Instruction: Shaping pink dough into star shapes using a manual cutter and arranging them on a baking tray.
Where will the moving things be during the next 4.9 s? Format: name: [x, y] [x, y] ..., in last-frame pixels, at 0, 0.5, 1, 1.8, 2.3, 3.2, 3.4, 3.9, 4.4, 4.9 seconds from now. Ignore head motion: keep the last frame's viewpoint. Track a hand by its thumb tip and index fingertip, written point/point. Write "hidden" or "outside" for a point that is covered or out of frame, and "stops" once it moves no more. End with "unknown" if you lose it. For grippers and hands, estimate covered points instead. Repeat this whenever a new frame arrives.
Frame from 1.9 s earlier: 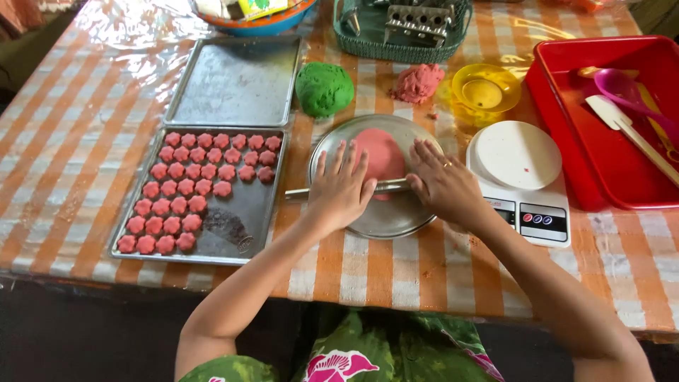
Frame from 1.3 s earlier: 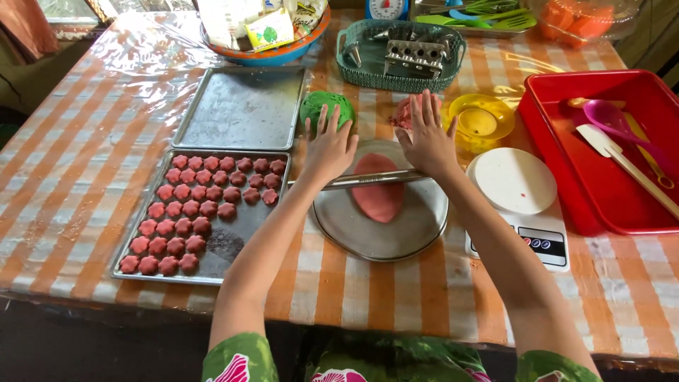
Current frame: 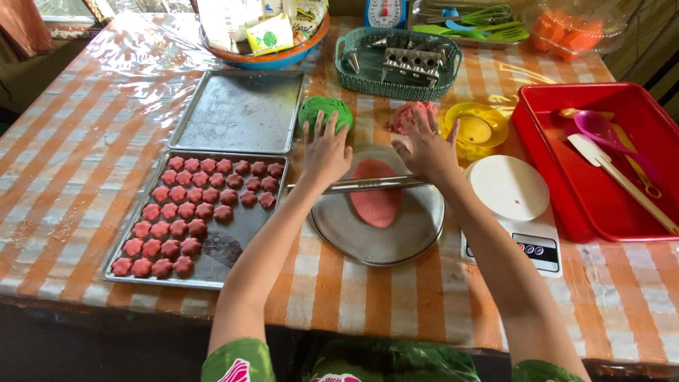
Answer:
steel rolling pin: [373, 184] [371, 168] [372, 177] [377, 209] [379, 215] [370, 263] [372, 261] [371, 261] [439, 251] [593, 156]
flattened pink dough: [376, 194] [376, 194] [376, 194] [376, 194] [377, 202] [383, 188] [410, 153] [413, 141] [391, 183] [390, 178]
left hand: [348, 150]/[346, 130] [339, 98]/[340, 101] [349, 124]/[351, 128] [360, 188]/[370, 174] [373, 185]/[371, 171] [389, 165]/[389, 158] [397, 144]/[402, 137] [416, 140]/[410, 159] [408, 196]/[408, 170] [410, 201]/[410, 169]
right hand: [395, 143]/[404, 119] [402, 100]/[408, 104] [400, 122]/[406, 129] [402, 185]/[412, 189] [406, 224]/[408, 204] [408, 267]/[394, 251] [407, 266]/[391, 247] [403, 263]/[393, 255] [473, 253]/[452, 251] [601, 183]/[604, 169]

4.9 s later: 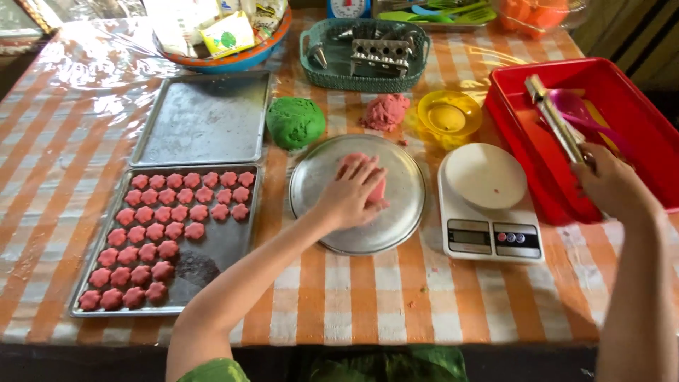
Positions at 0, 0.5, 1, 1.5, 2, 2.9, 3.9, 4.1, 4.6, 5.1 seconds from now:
steel rolling pin: [568, 140] [553, 149] stops
flattened pink dough: [367, 180] [342, 175] stops
metal cookie cutter with black handle: [380, 56] [380, 56] [380, 49] [360, 30] [347, 153] [352, 179] [359, 206] [356, 209] [360, 215] [350, 183]
left hand: [389, 202]/[387, 168] [347, 272]/[348, 228] [342, 242]/[347, 227] [327, 251]/[346, 234] [325, 256]/[347, 236] [333, 259]/[346, 239] [369, 158]/[382, 147] [385, 140]/[400, 130] [421, 172]/[418, 132] [433, 185]/[435, 149]
right hand: [577, 167]/[580, 151] [534, 115]/[532, 122] [361, 75]/[380, 84] [382, 32]/[378, 35] [362, 130]/[358, 108] [353, 158]/[347, 139] [333, 124]/[327, 121] [327, 125]/[324, 124] [327, 138]/[330, 142] [328, 131]/[328, 138]

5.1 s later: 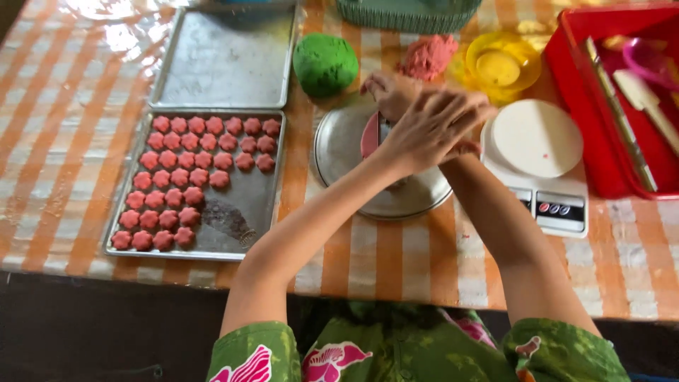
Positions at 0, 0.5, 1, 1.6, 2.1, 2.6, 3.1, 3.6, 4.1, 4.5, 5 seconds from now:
metal cookie cutter with black handle: [388, 143] [394, 143] [399, 177] [405, 179] [401, 180] stops
left hand: [483, 151]/[492, 110] [476, 137]/[487, 89] [423, 118]/[418, 94] [423, 117]/[425, 115] [424, 113]/[424, 108] [419, 115]/[425, 113] [418, 115]/[424, 119] [414, 123]/[423, 118] [413, 123]/[424, 117] [412, 120]/[422, 109] [423, 116]/[420, 108]
right hand: [365, 82]/[363, 90] [467, 33]/[459, 36] [515, 62]/[505, 61] [433, 175]/[432, 165] [411, 186]/[422, 159] [411, 163]/[422, 162] [438, 159]/[431, 139] [406, 176]/[409, 133] [413, 146]/[420, 139] [409, 124]/[413, 121] [458, 31]/[459, 23]

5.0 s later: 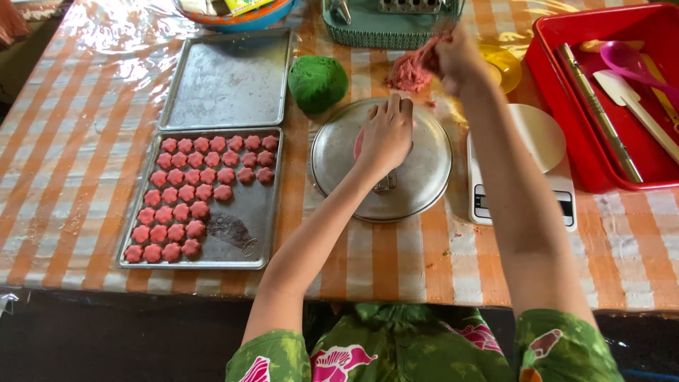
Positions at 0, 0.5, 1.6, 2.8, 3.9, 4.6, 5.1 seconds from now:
metal cookie cutter with black handle: [386, 180] [384, 178] [385, 179] [386, 179] [381, 171] [379, 152] [380, 152]
left hand: [408, 119]/[405, 112] [407, 123]/[405, 120] [397, 129]/[406, 121] [398, 123]/[405, 115] [394, 98]/[400, 100] [360, 140]/[384, 105] [363, 140]/[358, 138]
right hand: [435, 40]/[437, 32] [404, 67]/[399, 45] [399, 134]/[400, 121] [420, 50]/[412, 57] [411, 171]/[387, 172] [397, 179]/[376, 161] [398, 177]/[375, 160]

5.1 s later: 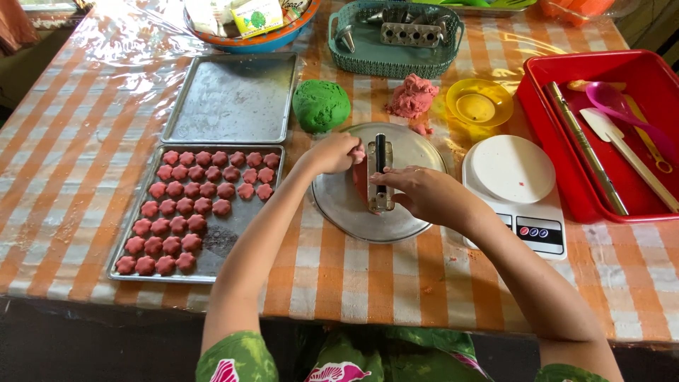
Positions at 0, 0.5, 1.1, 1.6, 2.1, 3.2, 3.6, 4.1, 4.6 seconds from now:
metal cookie cutter with black handle: [380, 173] [381, 174] [379, 172] [380, 173] [384, 173] [384, 188] stops
strip of pink dough: [360, 173] [331, 201] [342, 200] [347, 186] [414, 96] hidden hidden hidden hidden
left hand: [363, 161]/[357, 159] [312, 188]/[312, 195] [363, 175]/[356, 171] [357, 157]/[357, 158] [412, 91]/[413, 98] [393, 142]/[422, 131] [398, 141]/[422, 132] stops
right hand: [397, 198]/[375, 181] [401, 197]/[378, 182] [396, 197]/[375, 182] [398, 199]/[376, 184] [399, 199]/[377, 183] [395, 184]/[396, 166] [398, 173]/[398, 167] [395, 177]/[394, 168] [394, 186]/[391, 175]

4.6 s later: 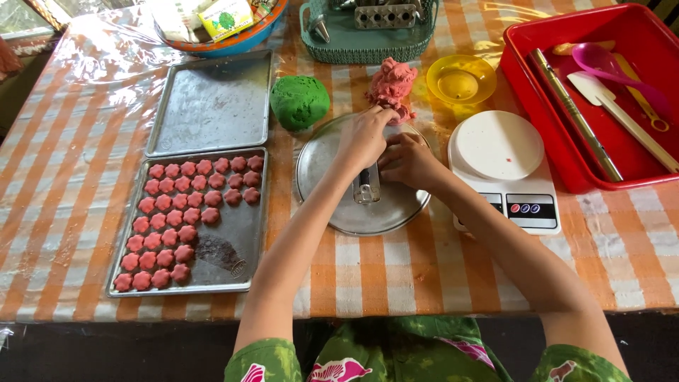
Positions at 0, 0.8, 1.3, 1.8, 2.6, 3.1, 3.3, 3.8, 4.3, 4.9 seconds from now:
metal cookie cutter with black handle: [367, 180] [366, 181] [366, 181] [367, 182] [368, 184] [362, 194] [362, 190] [359, 199] [351, 183] [357, 181]
round steel plate: [365, 173] [365, 173] [365, 173] [365, 173] [365, 173] [360, 184] [360, 180] [355, 193] stops
left hand: [373, 130]/[396, 123] [375, 135]/[394, 127] [376, 137]/[396, 127] [375, 135]/[392, 129] [379, 127]/[390, 129] [379, 135]/[382, 133] [374, 128]/[382, 118] [368, 146]/[373, 138] [342, 210]/[336, 167] [362, 248]/[337, 183]
right hand: [377, 176]/[373, 165] [399, 185]/[382, 175] [398, 185]/[383, 174] [399, 184]/[387, 173] [393, 162]/[390, 158] [402, 182]/[394, 171] [393, 185]/[396, 173] [376, 219]/[388, 185] [350, 166]/[349, 133] [345, 159]/[344, 144]

